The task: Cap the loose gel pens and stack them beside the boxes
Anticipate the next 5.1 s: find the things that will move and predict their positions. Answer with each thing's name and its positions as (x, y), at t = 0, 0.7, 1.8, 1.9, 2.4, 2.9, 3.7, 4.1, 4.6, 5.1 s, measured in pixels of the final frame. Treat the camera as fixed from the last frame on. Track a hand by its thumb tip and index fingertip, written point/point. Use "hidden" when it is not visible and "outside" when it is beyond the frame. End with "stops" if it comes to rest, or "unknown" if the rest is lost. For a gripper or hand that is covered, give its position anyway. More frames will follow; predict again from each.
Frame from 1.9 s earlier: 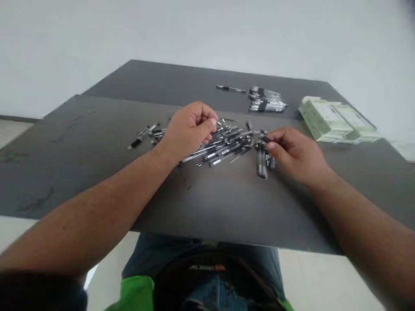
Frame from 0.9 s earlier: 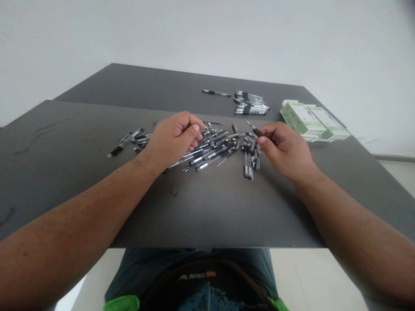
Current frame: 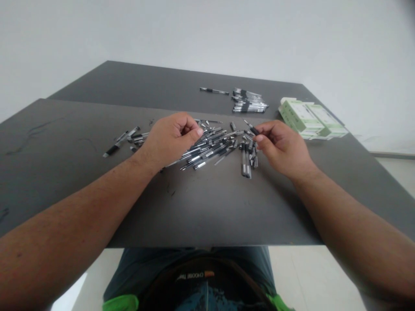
uncapped gel pen with black grip: (255, 131) (263, 117) (261, 116) (260, 116) (261, 119) (257, 121) (241, 148) (237, 151) (235, 155) (233, 157)
small silver pen tip: hidden hidden hidden hidden hidden (227, 155) (217, 146) (219, 149) (224, 153) (224, 156)
left hand: (198, 132)/(194, 136) (241, 152)/(245, 150) (245, 154)/(245, 156) (245, 155)/(246, 155) (246, 156)/(248, 160) (223, 153)/(222, 148) (213, 150)/(217, 144) (213, 150)/(219, 148) (216, 154)/(224, 153) (219, 157)/(225, 155)
right hand: (252, 137)/(253, 135) (266, 125)/(263, 122) (263, 124)/(259, 120) (262, 124)/(260, 121) (264, 125)/(260, 122) (260, 129)/(256, 126) (245, 152)/(237, 149) (243, 155)/(235, 153) (240, 159)/(232, 156) (238, 160)/(230, 157)

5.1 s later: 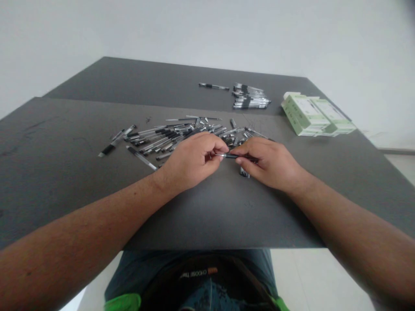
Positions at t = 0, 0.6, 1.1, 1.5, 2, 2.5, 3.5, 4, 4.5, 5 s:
right hand: (238, 160)/(229, 156) (239, 159)/(232, 156) (244, 159)/(243, 156) (244, 157)/(241, 157) (244, 158)/(244, 158) (246, 161)/(245, 160) stops

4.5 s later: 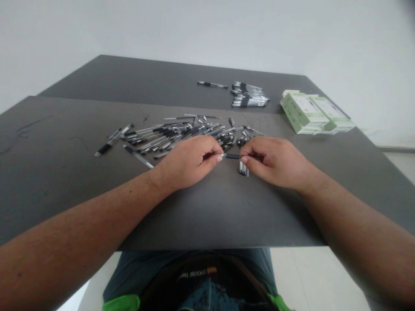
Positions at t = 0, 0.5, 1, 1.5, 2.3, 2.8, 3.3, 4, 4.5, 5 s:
uncapped gel pen with black grip: (235, 156) (235, 157) (236, 157) (236, 157) (238, 153) (258, 124) (261, 118) (259, 121) (264, 115) (263, 115)
small silver pen tip: (224, 155) (224, 155) (223, 156) (222, 155) (210, 145) (217, 154) hidden hidden hidden hidden
left hand: (218, 157)/(220, 157) (218, 157)/(219, 157) (218, 156)/(220, 156) (218, 158)/(220, 157) (206, 148)/(208, 148) (215, 155)/(214, 157) (226, 159)/(222, 162) (229, 160)/(226, 163) (216, 122)/(216, 124) (215, 125)/(216, 127)
right hand: (244, 159)/(243, 161) (244, 159)/(243, 161) (244, 158)/(244, 162) (244, 159)/(245, 162) (247, 156)/(248, 158) (266, 130)/(265, 133) (269, 123)/(269, 128) (267, 126)/(266, 131) (271, 120)/(270, 125) (270, 121)/(270, 126)

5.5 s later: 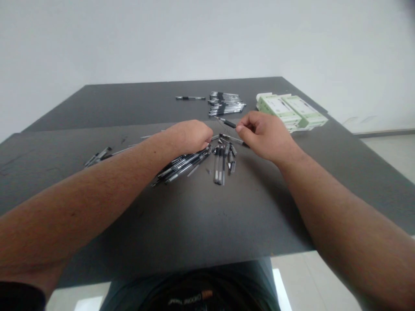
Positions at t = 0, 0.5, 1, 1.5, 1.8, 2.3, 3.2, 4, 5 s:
uncapped gel pen with black grip: (231, 124) (231, 124) (223, 136) (210, 158) (209, 159) (209, 158) (206, 162) stops
small silver pen tip: hidden hidden (175, 137) (178, 149) (181, 152) (185, 153) (195, 163) (194, 164) (190, 163)
left hand: (203, 143)/(205, 146) (201, 138)/(203, 140) (178, 138)/(177, 135) (178, 150)/(177, 147) (182, 151)/(181, 151) (186, 154)/(184, 154) (192, 166)/(192, 163) (190, 167)/(193, 165) (188, 167)/(191, 165)
right hand: (239, 129)/(240, 133) (238, 128)/(239, 133) (230, 139)/(231, 143) (217, 162)/(218, 165) (218, 163)/(218, 166) (218, 162)/(218, 165) (214, 163)/(214, 166) (213, 165)/(214, 171) (215, 168)/(216, 169)

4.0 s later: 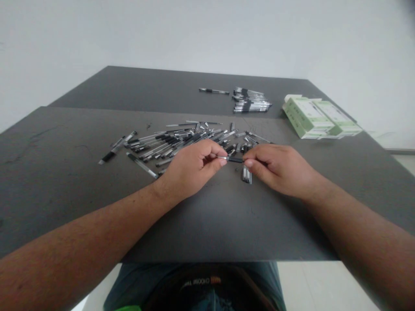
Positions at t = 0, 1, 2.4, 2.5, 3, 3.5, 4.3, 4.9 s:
uncapped gel pen with black grip: (237, 160) (239, 160) (264, 121) (265, 120) (271, 114) (271, 114) (254, 130) (249, 148)
small silver pen tip: hidden hidden hidden hidden hidden hidden (221, 137) (237, 168)
left hand: (221, 161)/(223, 159) (222, 160)/(223, 158) (229, 139)/(233, 143) (230, 138)/(233, 142) (242, 137)/(244, 142) (242, 138)/(241, 141) (218, 139)/(222, 136) (234, 167)/(239, 170)
right hand: (246, 161)/(244, 167) (247, 164)/(247, 166) (269, 127)/(269, 133) (269, 126)/(270, 132) (276, 121)/(275, 129) (277, 121)/(275, 127) (260, 137)/(259, 141) (252, 153)/(251, 156)

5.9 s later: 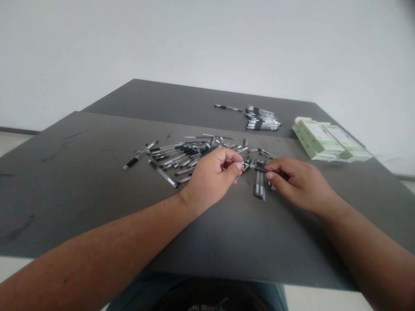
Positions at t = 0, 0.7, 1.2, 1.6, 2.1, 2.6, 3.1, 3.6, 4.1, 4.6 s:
uncapped gel pen with black grip: (261, 169) (258, 173) (259, 175) (257, 173) (258, 175) (258, 175) (257, 176) (259, 174) (263, 169) (277, 147)
small silver pen tip: (244, 164) (247, 171) (247, 172) (247, 171) (247, 173) (246, 173) (245, 173) (243, 169) (234, 157) (234, 147)
left hand: (243, 165)/(241, 162) (244, 172)/(245, 172) (242, 173)/(245, 173) (244, 173)/(246, 168) (241, 175)/(245, 174) (242, 175)/(246, 174) (243, 175)/(245, 174) (241, 171)/(240, 173) (232, 161)/(231, 160) (231, 150)/(231, 149)
right hand: (267, 173)/(264, 175) (265, 178)/(261, 179) (264, 179)/(263, 178) (265, 178)/(263, 179) (264, 180)/(263, 181) (264, 180)/(264, 182) (264, 180)/(264, 184) (267, 178)/(266, 182) (271, 174)/(269, 178) (282, 152)/(281, 157)

